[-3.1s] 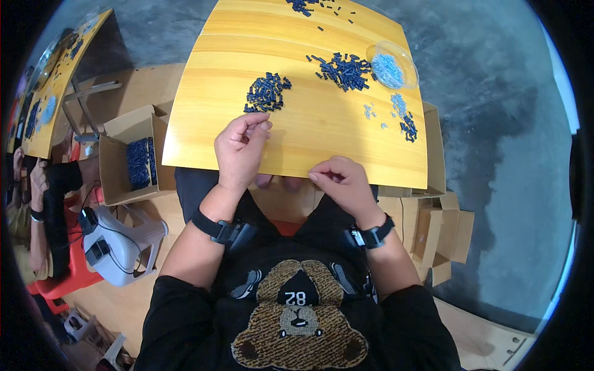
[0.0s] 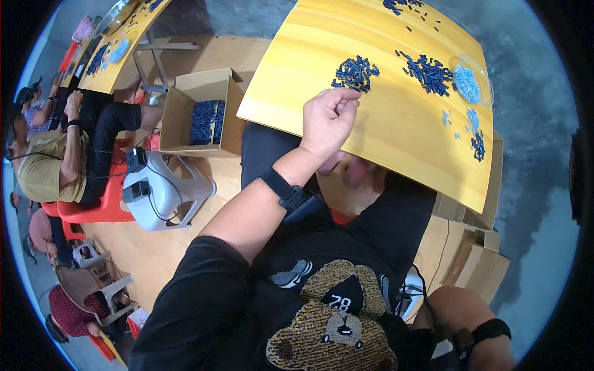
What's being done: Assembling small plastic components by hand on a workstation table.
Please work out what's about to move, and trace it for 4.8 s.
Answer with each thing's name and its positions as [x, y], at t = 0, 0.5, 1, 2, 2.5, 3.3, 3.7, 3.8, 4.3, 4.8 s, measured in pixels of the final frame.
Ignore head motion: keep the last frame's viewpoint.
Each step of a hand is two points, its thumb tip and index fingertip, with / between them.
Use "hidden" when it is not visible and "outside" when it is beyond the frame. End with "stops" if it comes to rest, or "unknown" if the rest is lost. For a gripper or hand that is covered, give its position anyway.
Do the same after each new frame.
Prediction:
left hand: [353, 102]/[355, 98] [353, 103]/[356, 98] [355, 104]/[357, 98] [359, 111]/[361, 104] [359, 111]/[361, 104] [352, 97]/[356, 93] [367, 97]/[352, 43] [370, 106]/[356, 46] [374, 111]/[360, 52] [370, 110]/[362, 52]

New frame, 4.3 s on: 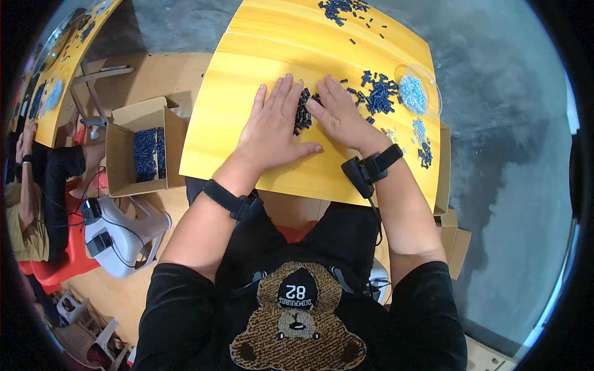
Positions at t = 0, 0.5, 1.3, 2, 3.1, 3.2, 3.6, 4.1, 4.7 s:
dark blue plastic housing: hidden hidden [346, 144] [346, 144] [348, 174] [348, 177] [355, 188] [360, 229] [374, 275]
left hand: [317, 144]/[300, 82] [313, 144]/[302, 82] [314, 144]/[300, 81] [312, 138]/[298, 80] [303, 138]/[299, 82] [303, 137]/[300, 85] [308, 175]/[316, 161] [330, 202]/[331, 198] [341, 223]/[342, 216]
right hand: [308, 107]/[323, 84] [315, 130]/[319, 103] [345, 96]/[330, 68] [350, 111]/[336, 86] [347, 171]/[345, 165] [345, 170]/[344, 164] [345, 179]/[344, 170] [341, 213]/[343, 189] [349, 240]/[356, 219]

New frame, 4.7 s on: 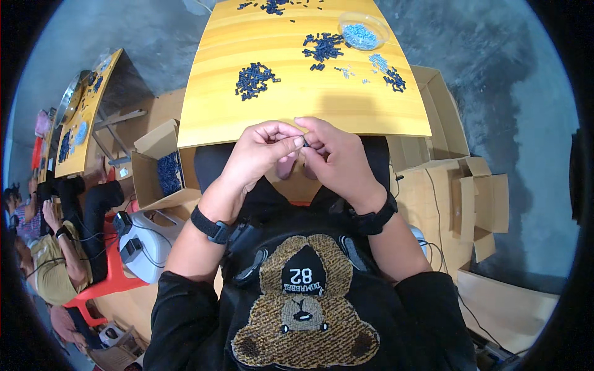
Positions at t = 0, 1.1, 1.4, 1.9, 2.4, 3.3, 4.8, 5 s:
dark blue plastic housing: [305, 143] [305, 157] [301, 160] [291, 159] [258, 168] [276, 168] [294, 163] [292, 154]
left hand: [299, 140]/[303, 137] [295, 142]/[299, 136] [291, 145]/[296, 139] [283, 146]/[288, 140] [269, 149]/[276, 136] [281, 144]/[290, 141] [287, 143]/[294, 145] [292, 145]/[299, 147]
right hand: [307, 148]/[301, 122] [312, 157]/[304, 130] [315, 152]/[311, 139] [305, 154]/[300, 146] [288, 158]/[286, 150] [294, 159]/[289, 142] [310, 145]/[308, 137] [308, 143]/[306, 135]

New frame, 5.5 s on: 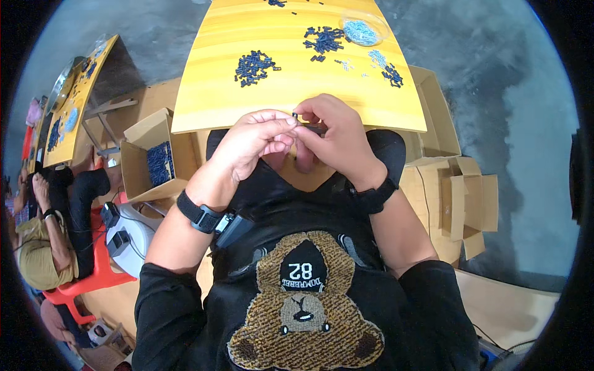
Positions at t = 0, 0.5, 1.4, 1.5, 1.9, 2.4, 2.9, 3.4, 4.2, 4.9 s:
dark blue plastic housing: [295, 117] [297, 108] [279, 86] [278, 87] [279, 84] [281, 84] [282, 84] [288, 98] [289, 108] [279, 97]
tiny light blue insert: hidden hidden hidden hidden hidden [353, 69] [329, 91] [291, 92] [285, 95] [280, 97]
left hand: [291, 120]/[295, 123] [294, 109]/[298, 112] [277, 90]/[278, 91] [277, 91]/[278, 91] [279, 88]/[280, 89] [280, 87]/[282, 90] [281, 87]/[282, 89] [287, 104]/[287, 101] [288, 116]/[290, 113] [277, 100]/[279, 100]
right hand: [300, 128]/[304, 114] [302, 115]/[302, 105] [358, 72]/[359, 75] [357, 68]/[358, 70] [357, 63]/[358, 62] [358, 62]/[359, 64] [330, 85]/[331, 85] [301, 96]/[299, 92] [296, 104]/[292, 96] [292, 101]/[289, 84]

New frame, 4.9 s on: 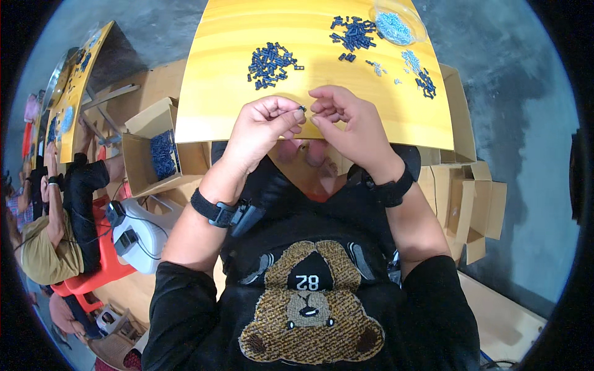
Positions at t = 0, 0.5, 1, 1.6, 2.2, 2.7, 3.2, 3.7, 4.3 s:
dark blue plastic housing: [302, 109] [300, 108] [300, 115] [298, 116] [268, 99] [266, 100] [266, 101] [264, 100] [274, 106]
tiny light blue insert: [303, 109] [300, 107] hidden hidden [269, 98] [266, 99] [266, 100] [264, 99] [275, 105]
small dark plastic cap: hidden hidden hidden hidden hidden [289, 73] [288, 76] [299, 80] [307, 83]
left hand: [300, 112]/[301, 111] [298, 111]/[302, 112] [298, 115]/[304, 117] [292, 117]/[298, 118] [267, 102]/[273, 103] [264, 104]/[268, 101] [264, 104]/[268, 101] [262, 103]/[267, 101] [271, 110]/[276, 108]
right hand: [319, 117]/[315, 95] [305, 125]/[307, 106] [308, 126]/[307, 115] [302, 127]/[301, 113] [299, 101]/[300, 91] [297, 74]/[297, 74] [296, 75]/[297, 75] [306, 81]/[308, 81] [309, 88]/[309, 85]

